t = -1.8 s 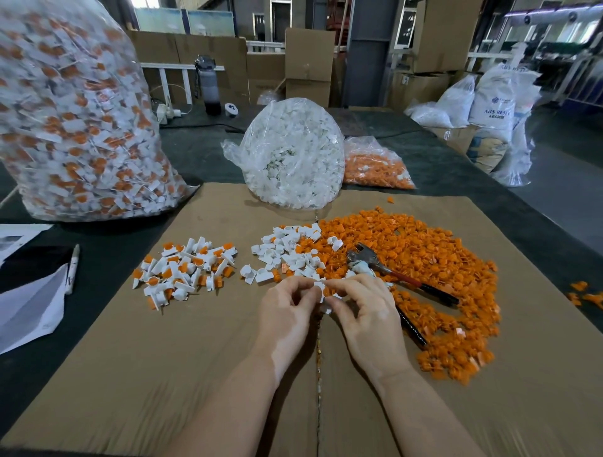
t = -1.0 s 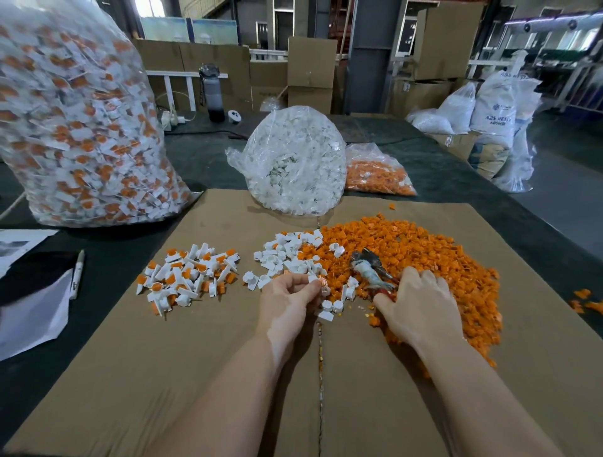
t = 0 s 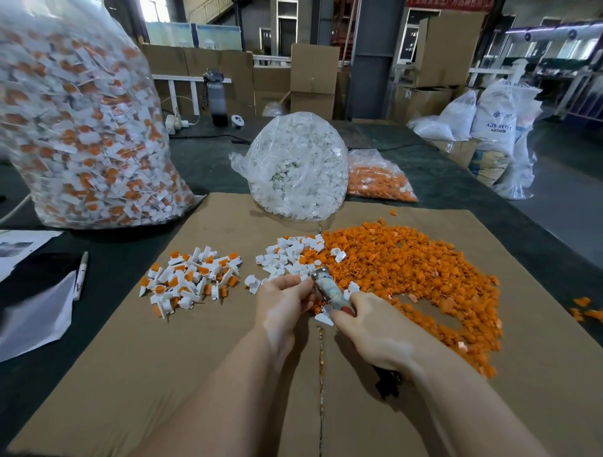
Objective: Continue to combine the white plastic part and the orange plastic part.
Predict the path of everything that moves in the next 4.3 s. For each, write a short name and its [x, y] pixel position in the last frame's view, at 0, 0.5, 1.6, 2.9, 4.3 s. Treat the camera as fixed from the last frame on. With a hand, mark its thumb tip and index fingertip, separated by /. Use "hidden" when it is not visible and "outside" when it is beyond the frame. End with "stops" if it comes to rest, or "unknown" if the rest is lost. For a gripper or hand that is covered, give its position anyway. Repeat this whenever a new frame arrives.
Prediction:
pliers with red and black handles: [341, 302] [342, 304] [381, 293] [385, 288] [385, 288]
combined white and orange plastic part: [308, 278] [309, 280] [316, 286] [326, 304] hidden
left hand: [310, 282]/[314, 283] [313, 284]/[316, 288] [312, 284]/[312, 274] [335, 312]/[339, 288] [247, 276]/[255, 262]
right hand: [327, 303]/[347, 319] [331, 306]/[346, 317] [358, 297]/[394, 283] [334, 310]/[335, 310] [338, 303]/[338, 307]

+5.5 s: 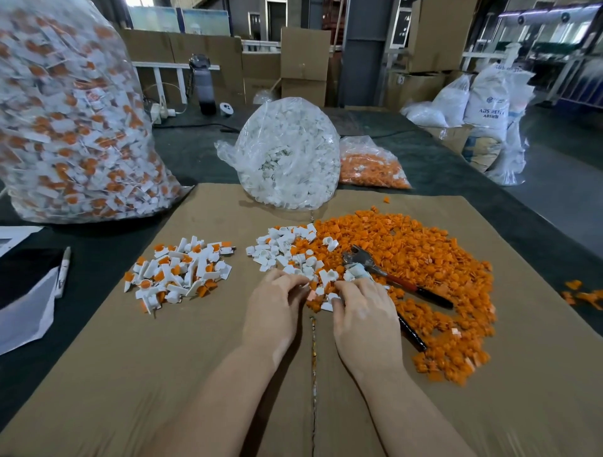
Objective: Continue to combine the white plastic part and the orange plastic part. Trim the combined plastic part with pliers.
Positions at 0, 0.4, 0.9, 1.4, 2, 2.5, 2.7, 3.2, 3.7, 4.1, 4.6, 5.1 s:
pliers with red and black handles: [379, 276] [379, 276] [379, 276] [379, 276] [379, 276] [379, 276] [379, 276] [379, 276] [379, 276] [376, 279] [344, 282] [335, 292]
small white plastic part: hidden [296, 284] [301, 287] [316, 289] [317, 289] [316, 289] [314, 288] [316, 289] [313, 285] [310, 279] [302, 271] [299, 270]
left hand: [306, 279]/[306, 270] [292, 276]/[297, 269] [302, 285]/[302, 267] [315, 291]/[317, 289] [320, 293]/[323, 289] [316, 288]/[320, 289] [311, 288]/[317, 284] [320, 288]/[319, 285] [320, 284]/[316, 284] [314, 278]/[312, 277] [307, 275]/[305, 271] [302, 273]/[305, 272]
right hand: [336, 304]/[339, 291] [315, 309]/[317, 297] [331, 302]/[320, 281] [331, 293]/[330, 292] [330, 304]/[340, 313] [322, 302]/[330, 310] [319, 303]/[324, 289] [323, 301]/[319, 282] [367, 278]/[395, 256] [370, 291]/[394, 282] [342, 293]/[353, 312] [333, 305]/[344, 319]

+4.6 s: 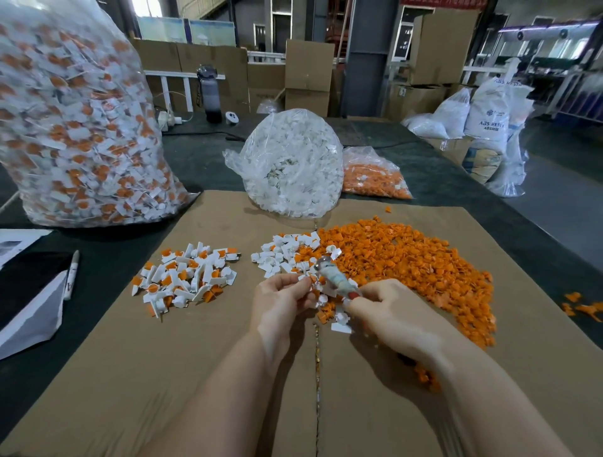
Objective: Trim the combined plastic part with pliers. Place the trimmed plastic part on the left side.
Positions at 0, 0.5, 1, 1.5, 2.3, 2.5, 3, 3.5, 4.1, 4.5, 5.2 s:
pliers with red and black handles: [348, 289] [339, 299] [337, 302] [360, 294] [388, 288] stops
small white plastic part: [306, 278] [303, 277] [302, 278] [301, 280] [317, 304] [318, 306] [283, 283] [265, 280] [244, 276] stops
small orange plastic part: hidden hidden hidden hidden hidden hidden [282, 289] [267, 284] [250, 278] stops
small white plastic part: hidden hidden hidden hidden hidden hidden hidden hidden [298, 286] [316, 290] [321, 297]
left hand: [311, 282]/[309, 278] [306, 280]/[309, 279] [304, 283]/[306, 280] [307, 281]/[306, 279] [324, 309]/[330, 282] [330, 308]/[332, 283] [288, 284]/[290, 267] [269, 286]/[253, 262] [300, 282]/[301, 264] [319, 290]/[319, 292] [325, 304]/[322, 298]
right hand: [345, 300]/[356, 319] [336, 312]/[347, 325] [329, 310]/[346, 317] [346, 298]/[365, 294] [329, 308]/[327, 306] [329, 306]/[331, 308] [348, 300]/[348, 300] [326, 321]/[328, 312] [329, 321]/[328, 314] [338, 302]/[336, 299] [332, 306]/[341, 317]

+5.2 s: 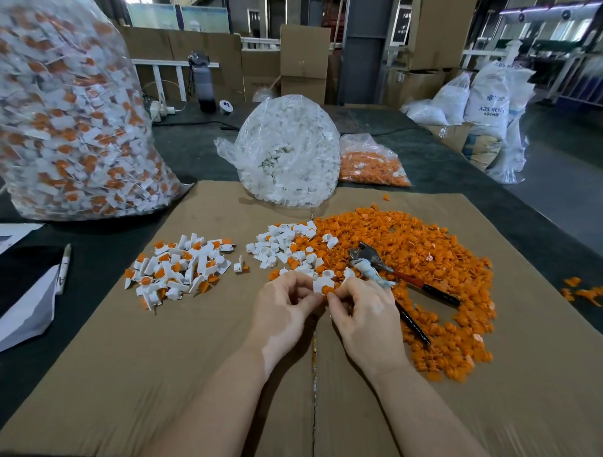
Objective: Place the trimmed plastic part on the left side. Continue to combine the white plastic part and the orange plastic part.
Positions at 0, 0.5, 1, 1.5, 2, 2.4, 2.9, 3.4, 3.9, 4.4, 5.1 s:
pliers with red and black handles: [386, 277] [386, 277] [386, 277] [386, 277] [383, 276] [346, 280] [339, 287] [337, 290] [386, 277] [394, 280] [394, 280]
small white plastic part: [318, 286] [316, 282] [317, 286] [313, 280] [311, 272] [303, 265] [299, 264] [300, 265] [309, 271] [319, 286] [319, 288]
left hand: [322, 293]/[319, 288] [315, 287]/[318, 278] [316, 290]/[323, 277] [319, 279]/[317, 273] [320, 273]/[317, 263] [311, 265]/[310, 258] [304, 266]/[303, 261] [302, 269]/[302, 262] [305, 270]/[315, 256] [316, 278]/[325, 270] [324, 292]/[328, 269]
right hand: [329, 295]/[338, 307] [323, 297]/[331, 298] [326, 296]/[322, 276] [361, 278]/[374, 259] [377, 277]/[403, 276] [339, 293]/[358, 313] [338, 302]/[344, 313] [329, 297]/[345, 302] [373, 280]/[400, 267] [331, 297]/[324, 282] [331, 294]/[332, 291]

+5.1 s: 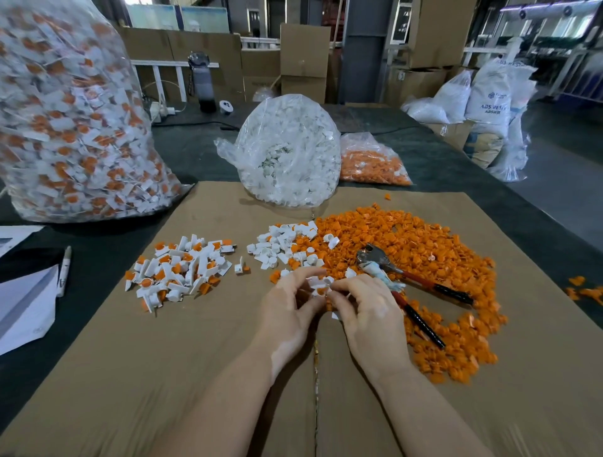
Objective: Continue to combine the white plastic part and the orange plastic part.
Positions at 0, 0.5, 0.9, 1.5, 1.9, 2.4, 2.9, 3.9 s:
small white plastic part: [319, 288] [289, 285] [267, 282] [235, 279] stops
small orange plastic part: [322, 292] hidden hidden hidden [242, 280] stops
small white plastic part: hidden hidden hidden hidden [310, 273] [324, 282] [315, 279] [317, 284]
left hand: [325, 292]/[329, 269] [267, 277]/[249, 255] [261, 278]/[243, 257] [289, 271]/[288, 258] [314, 273]/[311, 261] [335, 288]/[323, 290] [318, 279]/[320, 278] [314, 285]/[321, 277]
right hand: [332, 294]/[333, 291] [343, 295]/[341, 292] [342, 300]/[340, 295] [329, 309]/[333, 308] [333, 296]/[336, 295] [340, 295]/[334, 280] [332, 292]/[334, 293] [326, 296]/[332, 284]

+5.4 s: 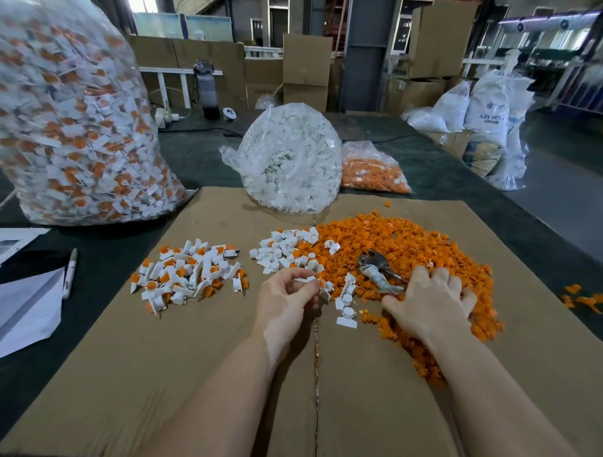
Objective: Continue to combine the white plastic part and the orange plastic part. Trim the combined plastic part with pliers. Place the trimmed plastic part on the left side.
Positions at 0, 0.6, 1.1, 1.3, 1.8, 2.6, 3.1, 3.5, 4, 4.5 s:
pliers with red and black handles: [390, 286] [342, 293] [340, 298] [339, 297] [339, 305] [381, 290] [386, 287] stops
small white plastic part: [313, 281] [304, 271] [302, 274] [301, 273] [300, 275] [317, 285] [327, 294] [327, 293] hidden hidden
small orange plastic part: [320, 283] hidden hidden hidden hidden hidden hidden [329, 296] [235, 279] hidden
left hand: [319, 280]/[317, 274] [310, 275]/[306, 269] [307, 276]/[304, 270] [306, 277]/[303, 270] [305, 278]/[302, 272] [310, 279]/[324, 267] [322, 290]/[330, 285] [334, 298]/[336, 278] [237, 276]/[241, 264] [277, 278]/[280, 270]
right hand: [384, 290]/[413, 279] [337, 299]/[358, 320] [337, 308]/[352, 324] [333, 310]/[345, 324] [330, 309]/[344, 317] [363, 292]/[397, 281] [333, 308]/[330, 302] [338, 299]/[337, 299] [347, 305]/[343, 302] [345, 309]/[339, 304]

